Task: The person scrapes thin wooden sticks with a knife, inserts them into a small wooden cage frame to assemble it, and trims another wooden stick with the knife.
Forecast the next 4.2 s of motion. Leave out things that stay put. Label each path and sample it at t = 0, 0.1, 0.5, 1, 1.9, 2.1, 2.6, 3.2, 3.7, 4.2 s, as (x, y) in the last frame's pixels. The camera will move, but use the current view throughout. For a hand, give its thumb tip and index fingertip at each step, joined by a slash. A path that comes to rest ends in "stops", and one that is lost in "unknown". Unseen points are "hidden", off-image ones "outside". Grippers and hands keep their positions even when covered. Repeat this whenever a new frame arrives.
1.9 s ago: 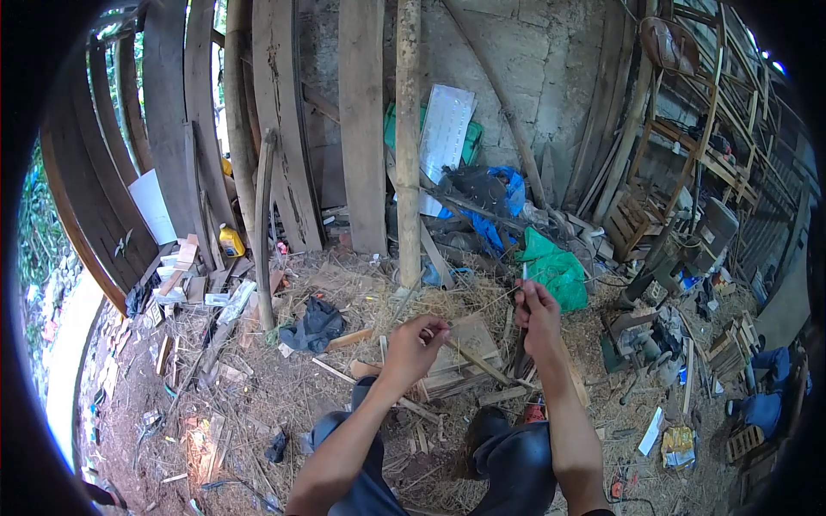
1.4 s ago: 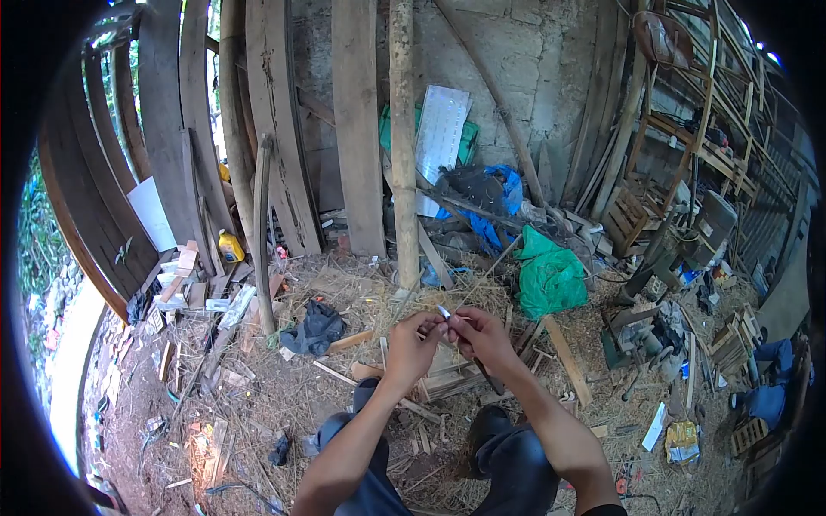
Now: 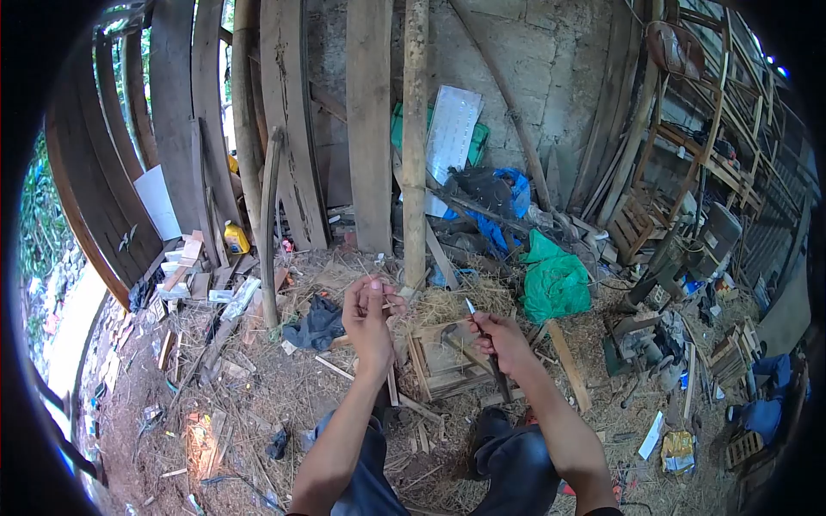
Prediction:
knife with dark handle: (489, 347) (491, 347) (478, 353) (465, 351) (478, 359) (486, 359) (474, 357) (433, 339) (498, 339) (563, 396)
thin wooden stick: (416, 303) (412, 305) (401, 291) (392, 303) (418, 330) (426, 329) (405, 327) (397, 328) (465, 325) hidden
left hand: (378, 284)/(378, 279) (371, 284)/(373, 280) (401, 292)/(399, 288) (373, 283)/(373, 279) (386, 298)/(383, 295) (392, 295)/(388, 290) (369, 293)/(367, 289) (394, 319)/(396, 317) (432, 343)/(433, 340) (539, 378)/(541, 375)
right hand: (479, 315)/(472, 321) (483, 316)/(474, 323) (450, 337)/(446, 338) (441, 356)/(438, 352) (462, 359)/(458, 350) (473, 360)/(470, 352) (462, 357)/(458, 351) (413, 337)/(418, 337) (476, 320)/(476, 319) (552, 383)/(554, 387)

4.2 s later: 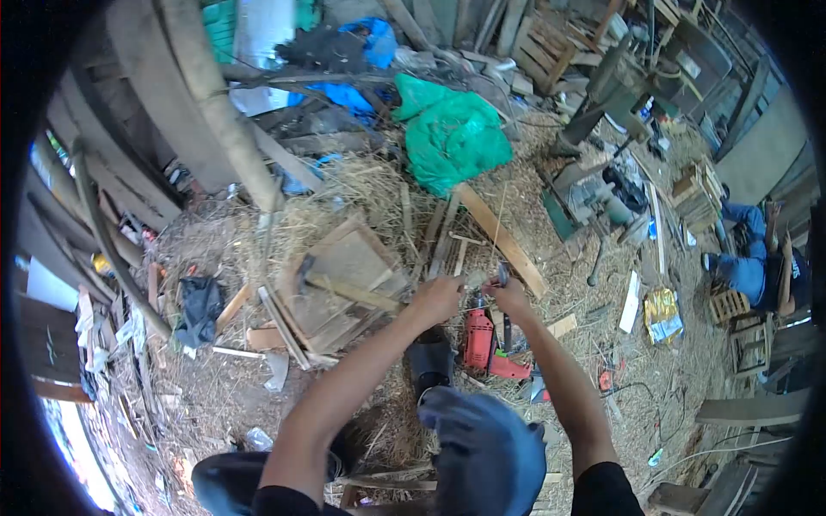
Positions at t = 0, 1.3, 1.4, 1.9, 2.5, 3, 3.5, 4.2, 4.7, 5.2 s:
knife with dark handle: (505, 302) (284, 409) (281, 407) (225, 393) (271, 400) (249, 387) (236, 418) (235, 403) (239, 410) (238, 414)
thin wooden stick: hidden hidden (134, 45) (125, 194) (161, 198) (105, 143) (81, 147) (93, 149) (80, 141) (87, 189)
small wooden cage frame: (461, 259) (260, 322) (235, 339) (197, 343) (137, 313) (209, 331) (208, 349) (206, 351) (207, 349) (209, 368)
left hand: (458, 297)/(460, 290) (137, 340)/(176, 311) (120, 332)/(146, 304) (90, 323)/(119, 319) (63, 338)/(75, 319) (91, 347)/(106, 328) (78, 342)/(115, 353) (77, 349)/(108, 362) (75, 343)/(102, 355) (78, 338)/(105, 369)
right hand: (483, 288)/(489, 289) (161, 288)/(187, 286) (179, 345)/(195, 343) (170, 360)/(179, 351) (207, 307)/(215, 324) (173, 313)/(220, 337) (161, 325)/(208, 362) (172, 323)/(211, 347) (160, 311)/(204, 348) (162, 317)/(202, 343)

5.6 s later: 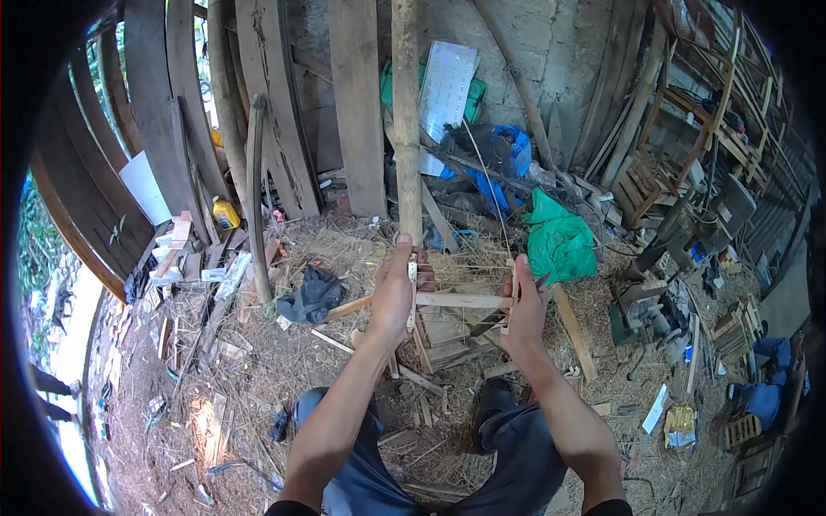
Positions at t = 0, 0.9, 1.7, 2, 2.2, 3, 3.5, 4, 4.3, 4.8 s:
knife with dark handle: (511, 307) (513, 304) (517, 312) (507, 310) (497, 314) (500, 317) (496, 317) (496, 317) (499, 314) (500, 302)
thin wooden stick: (492, 188) (527, 186) (493, 202) (505, 221) (501, 233) (567, 286) (565, 287) (565, 286) (568, 279) (564, 324)
small wooden cage frame: (463, 301) (480, 277) (441, 262) (429, 256) (437, 263) (446, 259) (446, 262) (446, 260) (445, 259) (429, 266)
left hand: (404, 236)/(421, 263) (431, 253)/(437, 249) (395, 236)/(403, 231) (432, 262)/(423, 245) (458, 280)/(444, 267) (472, 290)/(453, 260) (474, 291)/(454, 261) (472, 291)/(457, 258) (471, 291)/(456, 258) (463, 293)/(454, 260)
right hand: (525, 257)/(513, 278) (547, 248)/(527, 271) (510, 262)/(505, 266) (525, 250)/(517, 253) (509, 260)/(504, 263) (492, 267)/(492, 267) (489, 269)/(489, 267) (488, 270)/(492, 267) (492, 267)/(493, 268) (477, 279)/(482, 273)

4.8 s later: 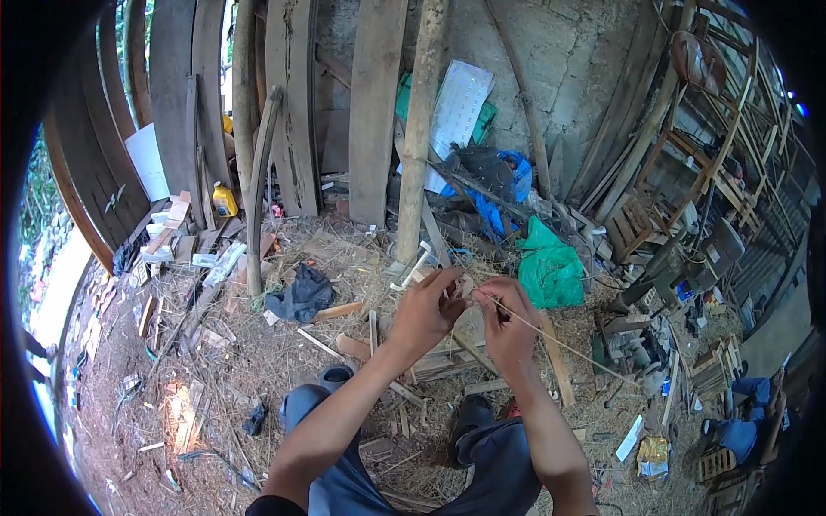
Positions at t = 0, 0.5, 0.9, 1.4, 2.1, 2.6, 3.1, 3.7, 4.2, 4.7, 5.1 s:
knife with dark handle: (501, 316) (502, 309) (497, 316) (491, 335) (475, 365) (498, 326) hidden hidden hidden hidden hidden
thin wooden stick: (558, 341) (485, 273) (429, 225) (450, 226) (432, 277) (517, 223) (536, 241) (560, 225) (570, 239) stops
small wooden cage frame: (436, 276) (451, 292) (440, 329) (441, 330) (415, 301) (477, 249) (475, 239) (473, 233) (479, 238) stops
left hand: (465, 305)/(460, 274) (452, 299)/(457, 274) (428, 295)/(447, 288) (438, 292)/(453, 272) (407, 256)/(411, 249) (446, 287)/(449, 317) (445, 274)/(454, 283) stops
right hand: (482, 293)/(487, 287) (479, 292)/(487, 288) (466, 304)/(467, 301) (463, 308)/(460, 307) (446, 324)/(445, 332) (480, 290)/(478, 288) (475, 300)/(476, 296) (473, 305)/(475, 297) stops

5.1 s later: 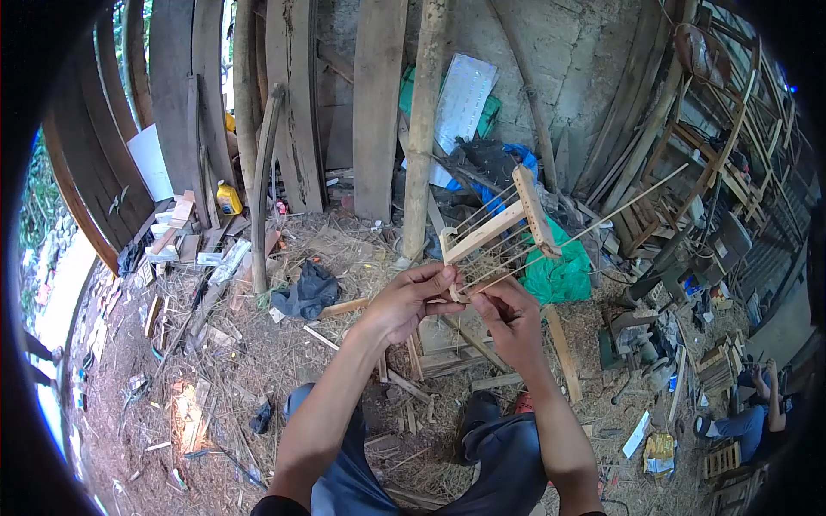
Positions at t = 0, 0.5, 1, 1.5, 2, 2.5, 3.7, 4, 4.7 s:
thin wooden stick: (581, 233) (580, 243) (553, 259) (553, 234) (557, 239) (551, 230) (524, 205) (496, 203) (438, 261)
small wooden cage frame: (487, 232) (489, 235) (483, 249) (479, 245) (480, 248) (473, 246) (463, 240) (460, 241) (433, 263)
left hand: (447, 268)/(458, 277) (447, 271)/(459, 278) (451, 279)/(458, 285) (450, 283)/(457, 286) (451, 279)/(458, 283) (452, 280)/(456, 283) (451, 281)/(457, 284) (448, 280)/(459, 287) (447, 263)/(420, 234)
right hand: (476, 300)/(476, 293) (476, 300)/(476, 294) (475, 302)/(480, 298) (478, 292)/(481, 289) (477, 295)/(481, 293) (478, 291)/(481, 290) (480, 292)/(483, 287) (479, 295)/(476, 288) (445, 322)/(447, 314)

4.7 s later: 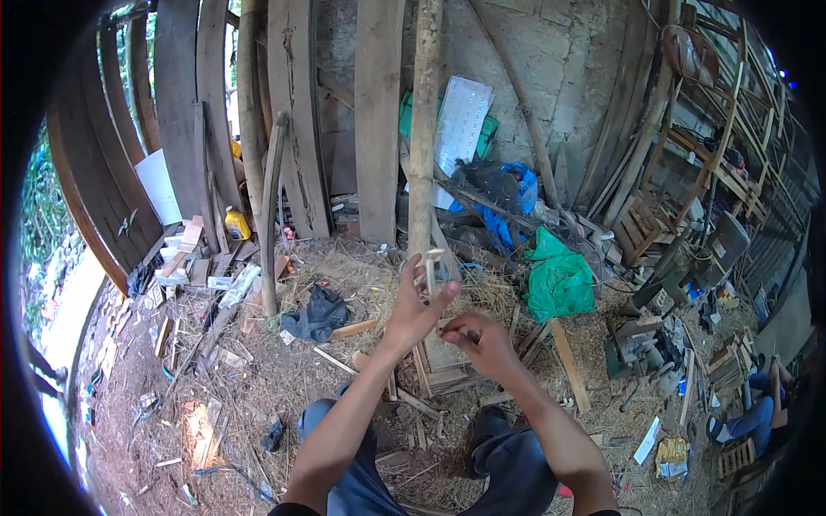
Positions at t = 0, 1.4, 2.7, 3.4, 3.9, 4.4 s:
knife with dark handle: hidden hidden (466, 309) (470, 308) (469, 311) (518, 292)
thin wooden stick: (439, 281) (473, 267) hidden hidden hidden hidden
small wooden cage frame: (434, 284) (445, 311) (455, 312) (458, 318) (460, 317) (453, 304)
left hand: (447, 282)/(421, 257) (445, 301)/(445, 278) (457, 313)/(452, 307) (453, 321)/(452, 313) (452, 325)/(454, 315) (452, 306)/(451, 290)
right hand: (447, 338)/(449, 330) (474, 328)/(464, 307) (467, 328)/(475, 296) (466, 326)/(477, 307) (464, 329)/(475, 310) (509, 302)/(515, 296)

